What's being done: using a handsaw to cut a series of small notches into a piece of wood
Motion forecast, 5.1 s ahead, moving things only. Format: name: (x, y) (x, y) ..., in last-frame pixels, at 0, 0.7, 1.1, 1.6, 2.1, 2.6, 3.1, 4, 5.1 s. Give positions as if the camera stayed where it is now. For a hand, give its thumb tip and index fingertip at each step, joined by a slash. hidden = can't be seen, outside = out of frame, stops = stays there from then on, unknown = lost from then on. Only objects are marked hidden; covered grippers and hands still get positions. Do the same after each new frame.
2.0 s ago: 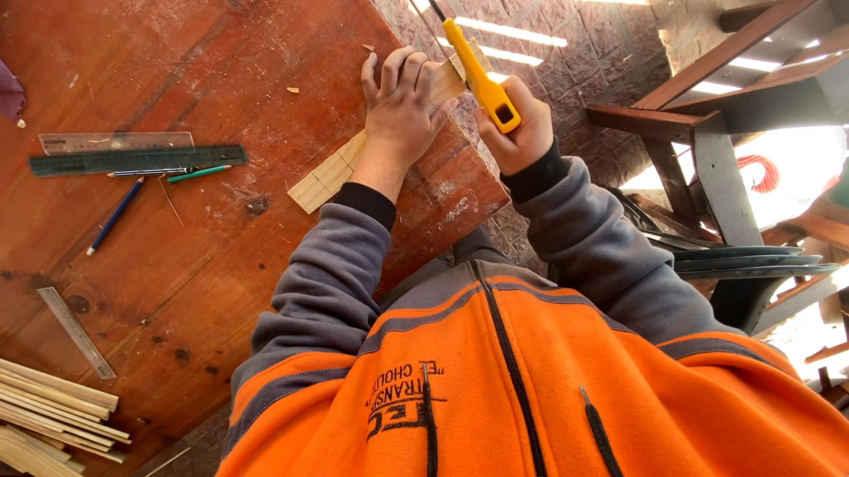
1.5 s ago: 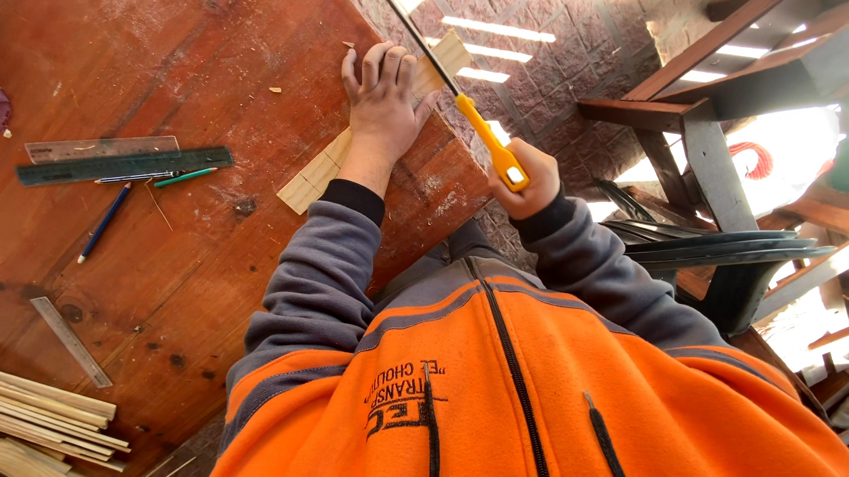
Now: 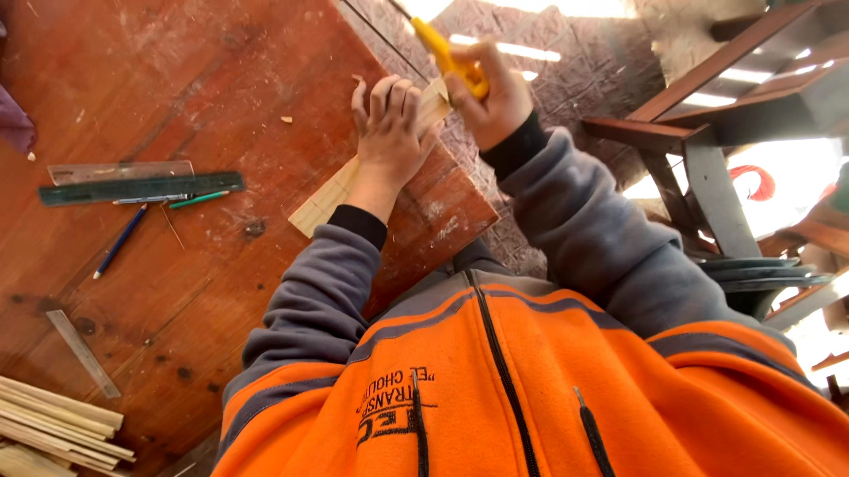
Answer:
hacksaw with yellow handle: (423, 32) (493, 151) (503, 184) (447, 125) (530, 215) (444, 95) (523, 200) (490, 154) (467, 130)
right hand: (450, 74)/(458, 66) (513, 208)/(522, 206) (526, 240)/(536, 241) (478, 186)/(482, 188) (549, 252)/(546, 259) (475, 161)/(486, 171) (547, 253)/(561, 267) (517, 208)/(526, 223) (496, 189)/(504, 202)

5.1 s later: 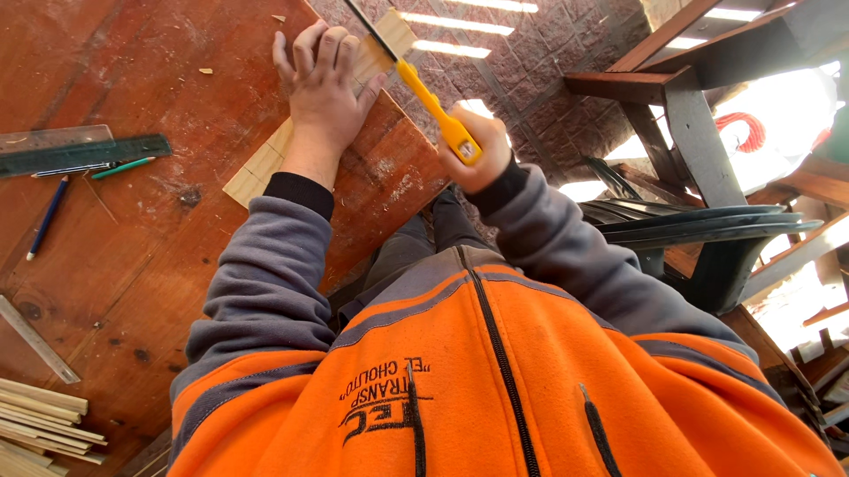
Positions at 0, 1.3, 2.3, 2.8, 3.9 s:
hacksaw with yellow handle: (403, 68) (398, 39) (487, 102) (370, 25) (417, 26)
pale wooden strip with pencil marks: (320, 110) (321, 103) (321, 103) (318, 111) (304, 121)
right hand: (442, 135)/(452, 150) (430, 101)/(441, 112) (571, 206)/(580, 165) (445, 88)/(449, 45) (450, 74)/(454, 52)

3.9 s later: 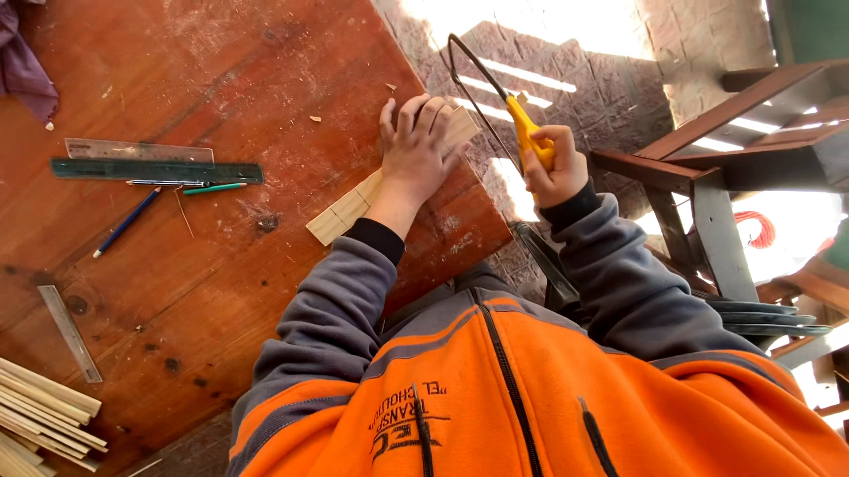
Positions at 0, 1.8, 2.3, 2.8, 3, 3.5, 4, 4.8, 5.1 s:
hacksaw with yellow handle: (508, 111) (322, 106) (322, 106) (322, 106) (322, 106) (330, 106) (327, 101) outside (566, 83)
pale wooden strip with pencil marks: (394, 175) (325, 260) (325, 260) (325, 260) (325, 260) (325, 249) (355, 219) (434, 181) (428, 179)
left hand: (467, 146)/(447, 112) (502, 301)/(481, 292) outside/(541, 455) (192, 42)/(212, 48) (135, 42)/(131, 29) (338, 215)/(314, 190) (351, 218)/(325, 191) (412, 181)/(387, 151) (443, 164)/(431, 125)
right hand: (528, 154)/(536, 136) (364, 116)/(346, 82) unknown

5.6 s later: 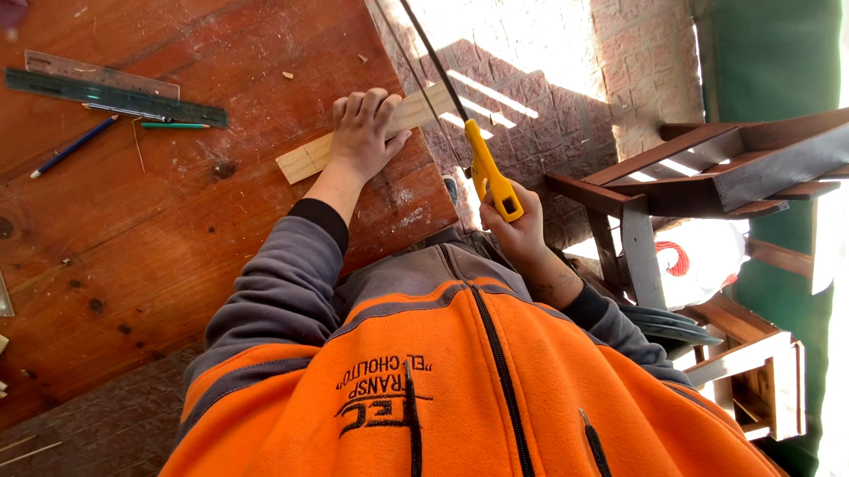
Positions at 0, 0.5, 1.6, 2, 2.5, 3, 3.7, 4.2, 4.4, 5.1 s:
hacksaw with yellow handle: (468, 130) (467, 148) (457, 150) (448, 122) (435, 79) (444, 75) (439, 81) (447, 118) (454, 137) (456, 158)
right hand: (481, 207)/(485, 207) (472, 225)/(477, 227) (468, 223)/(478, 232) (456, 191)/(462, 199) (443, 150)/(448, 158) (450, 148)/(450, 151) (444, 154)/(448, 161) (452, 185)/(455, 189) (456, 201)/(460, 204) (457, 219)/(462, 221)

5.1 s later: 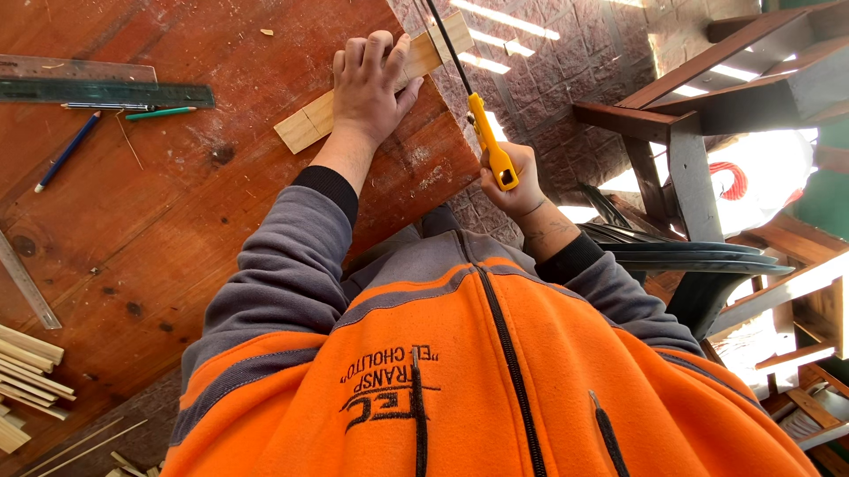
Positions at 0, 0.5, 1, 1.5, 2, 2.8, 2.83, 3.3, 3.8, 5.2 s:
hacksaw with yellow handle: (472, 102) (456, 68) (453, 51) (476, 109) (479, 93) (452, 25) (452, 25) (468, 56) (505, 146) outside
right hand: (482, 174)/(487, 175) (471, 148)/(478, 151) (466, 136)/(472, 138) (484, 176)/(491, 181) (484, 163)/(489, 169) (466, 111)/(470, 116) (466, 112)/(469, 117) (477, 138)/(482, 143) (512, 209)/(517, 216) (470, 72)/(499, 92)

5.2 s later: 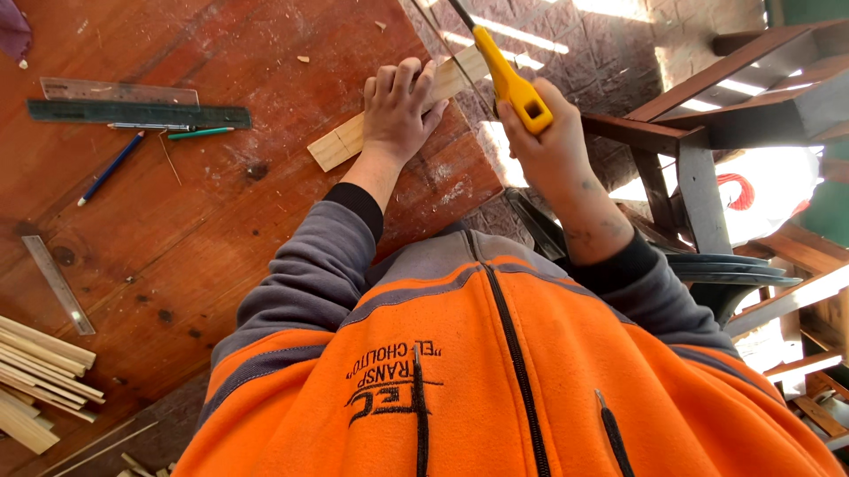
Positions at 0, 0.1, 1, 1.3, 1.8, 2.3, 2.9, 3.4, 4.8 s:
hacksaw with yellow handle: (475, 40) (455, 27) (472, 49) (507, 122) (523, 168) (485, 70) outside (463, 37) outside
right hand: (501, 107)/(528, 126) (479, 94)/(506, 111) (487, 128)/(498, 136) (527, 189)/(544, 204) (555, 258)/(579, 217) (518, 146)/(531, 125) (461, 27)/(472, 12) (490, 113)/(500, 91) (470, 66)/(477, 42)

